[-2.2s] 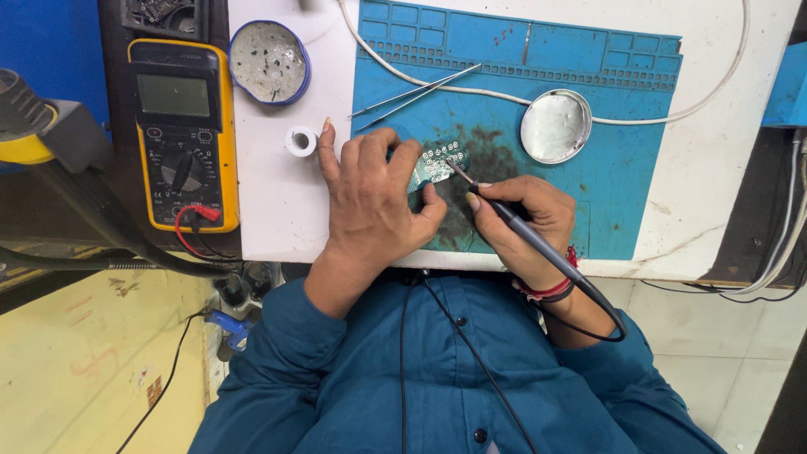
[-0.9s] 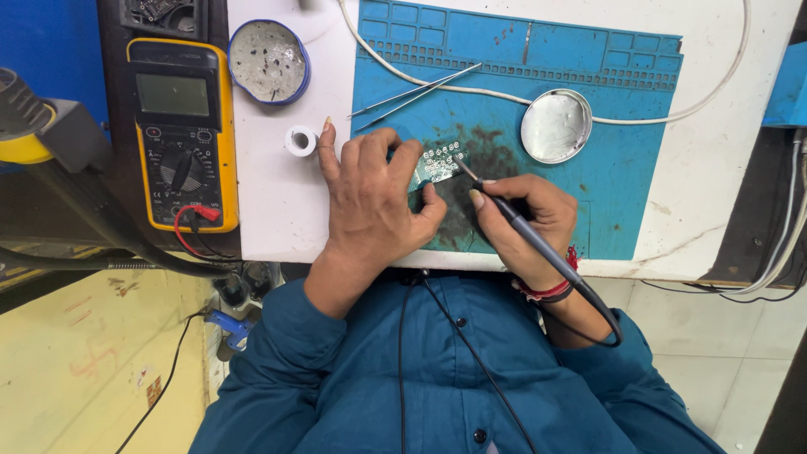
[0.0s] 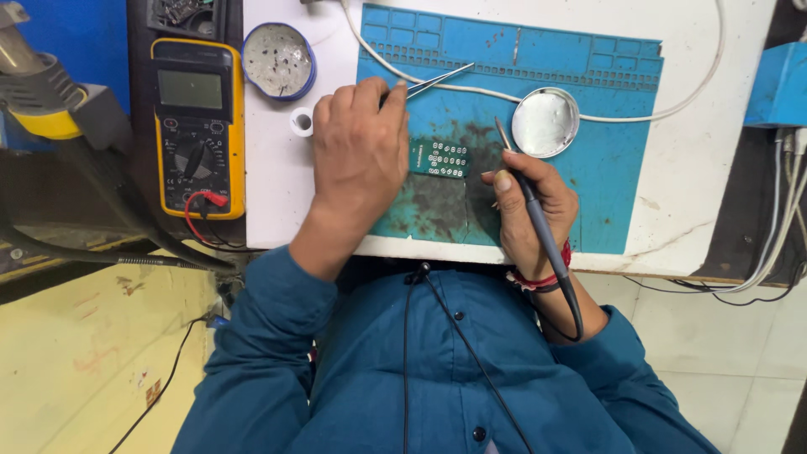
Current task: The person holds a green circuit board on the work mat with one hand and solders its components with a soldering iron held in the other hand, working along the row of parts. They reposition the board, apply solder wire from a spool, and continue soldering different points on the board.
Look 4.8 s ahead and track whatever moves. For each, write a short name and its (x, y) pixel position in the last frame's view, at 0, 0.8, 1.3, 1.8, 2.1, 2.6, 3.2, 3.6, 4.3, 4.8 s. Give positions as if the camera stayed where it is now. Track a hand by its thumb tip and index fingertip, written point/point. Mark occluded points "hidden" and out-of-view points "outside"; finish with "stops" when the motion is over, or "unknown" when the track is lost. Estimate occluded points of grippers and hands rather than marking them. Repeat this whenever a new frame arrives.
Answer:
grey soldering iron: (536, 214) (528, 214) (527, 217) (537, 218) (538, 221) (527, 233) stops
metal tweezers: (420, 86) (163, 34) (224, 57) (188, 80) (364, 155) (394, 174) stops
left hand: (404, 120)/(403, 88) (244, 56)/(221, 28) (269, 60)/(264, 51) (256, 73)/(235, 64) (399, 156)/(393, 145) (427, 170)/(422, 163) (425, 169)/(419, 165) stops
right hand: (501, 177)/(506, 155) (489, 182)/(497, 159) (485, 183)/(495, 162) (512, 185)/(514, 154) (506, 184)/(515, 163) (484, 199)/(492, 193) stops

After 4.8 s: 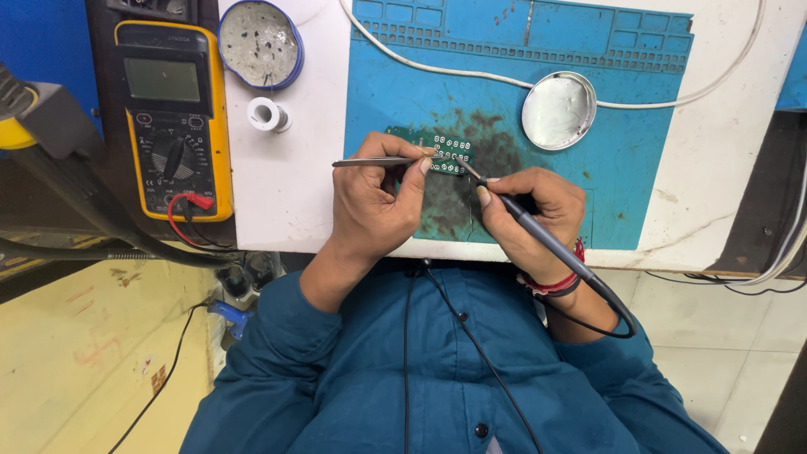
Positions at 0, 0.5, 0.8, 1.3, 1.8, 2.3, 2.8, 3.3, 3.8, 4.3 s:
grey soldering iron: (531, 226) (532, 224) (535, 222) (531, 225) (526, 224) (526, 224) (525, 224) (524, 225) (526, 225) (501, 201)
metal tweezers: (387, 161) (390, 160) (380, 155) (381, 154) (381, 154) (382, 154) (380, 153) (382, 153) (380, 153) (359, 147)
left hand: (424, 158)/(415, 156) (424, 158)/(416, 155) (417, 152)/(407, 145) (419, 152)/(404, 146) (418, 152)/(404, 145) (420, 152)/(405, 145) (420, 152)/(405, 145) (419, 152)/(405, 145) (418, 151)/(403, 144) (397, 142)/(383, 126)
right hand: (485, 191)/(493, 186) (489, 190)/(496, 184) (489, 185)/(500, 178) (483, 189)/(491, 183) (479, 190)/(486, 182) (479, 191)/(486, 182) (478, 191)/(485, 182) (477, 192)/(484, 183) (481, 190)/(489, 183) (460, 182)/(483, 137)

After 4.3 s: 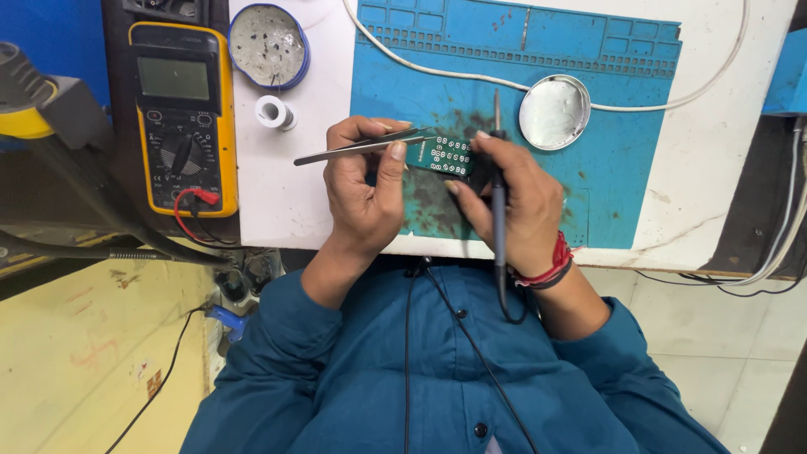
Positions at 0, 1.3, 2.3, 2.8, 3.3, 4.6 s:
grey soldering iron: (499, 202) (518, 197) (526, 225) (530, 228) (523, 229) (534, 222)
metal tweezers: (361, 148) (444, 88) stops
white solder wire spool: hidden (265, 121) (428, 197) (438, 183) (439, 184) (405, 166)
left hand: (398, 144)/(384, 128) (293, 114)/(259, 100) (437, 202)/(428, 183) (439, 181)/(438, 165) (442, 182)/(439, 168) (412, 171)/(398, 144)
right hand: (459, 184)/(481, 139) (479, 172)/(506, 133) (484, 187)/(496, 173) (490, 189)/(502, 178) (483, 194)/(493, 189) (493, 185)/(501, 179)

